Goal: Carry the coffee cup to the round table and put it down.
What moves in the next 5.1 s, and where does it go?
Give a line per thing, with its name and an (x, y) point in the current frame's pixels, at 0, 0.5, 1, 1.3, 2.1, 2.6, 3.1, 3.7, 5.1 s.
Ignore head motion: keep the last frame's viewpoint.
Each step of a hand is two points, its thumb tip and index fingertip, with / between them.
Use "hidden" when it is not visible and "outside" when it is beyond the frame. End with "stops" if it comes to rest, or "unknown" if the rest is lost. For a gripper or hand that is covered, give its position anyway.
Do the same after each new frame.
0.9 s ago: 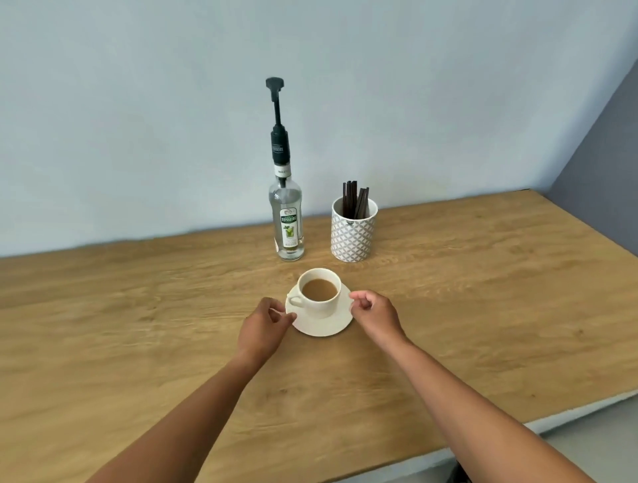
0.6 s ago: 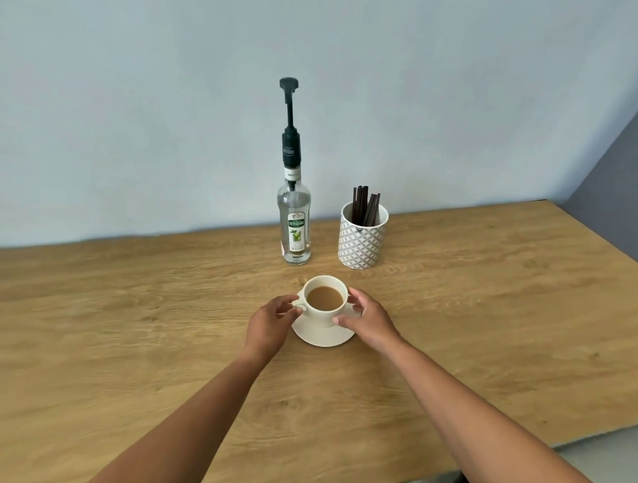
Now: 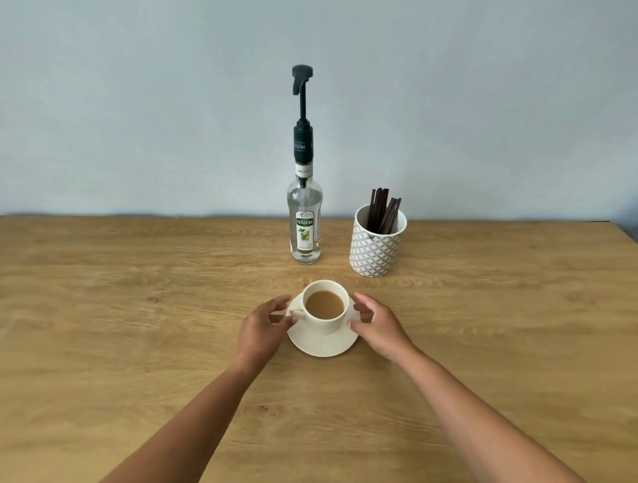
white coffee cup with saucer: (324, 317) (324, 317) (323, 318) (317, 318) (224, 380) outside hidden hidden hidden
left hand: (295, 317)/(291, 299) (291, 319)/(289, 310) (293, 325)/(290, 310) (288, 329)/(283, 315) (186, 413)/(175, 400) outside unknown
right hand: (348, 322)/(352, 294) (355, 306)/(361, 304) (349, 311)/(350, 303) (342, 310)/(341, 294) (255, 359)/(238, 349) outside outside unknown

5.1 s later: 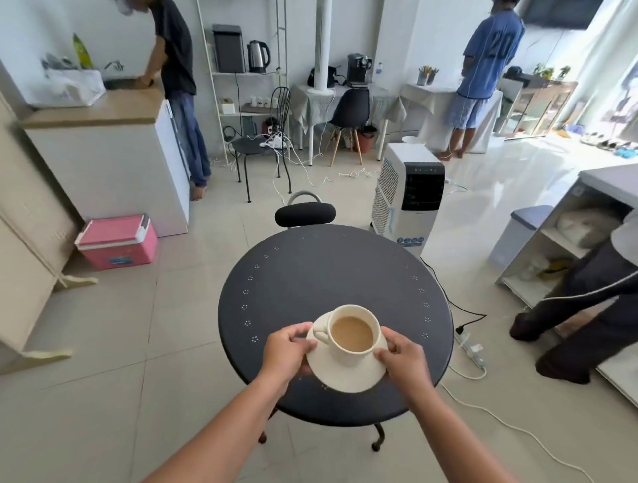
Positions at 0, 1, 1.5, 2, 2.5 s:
white coffee cup with saucer: (349, 347) (333, 277) (331, 278) stops
left hand: (313, 344)/(319, 327) (310, 281)/(310, 269) (309, 282)/(310, 272) (306, 278)/(310, 265) (303, 280)/(312, 262)
right hand: (377, 353)/(369, 330) (353, 275)/(350, 265) (346, 275)/(345, 269) stops

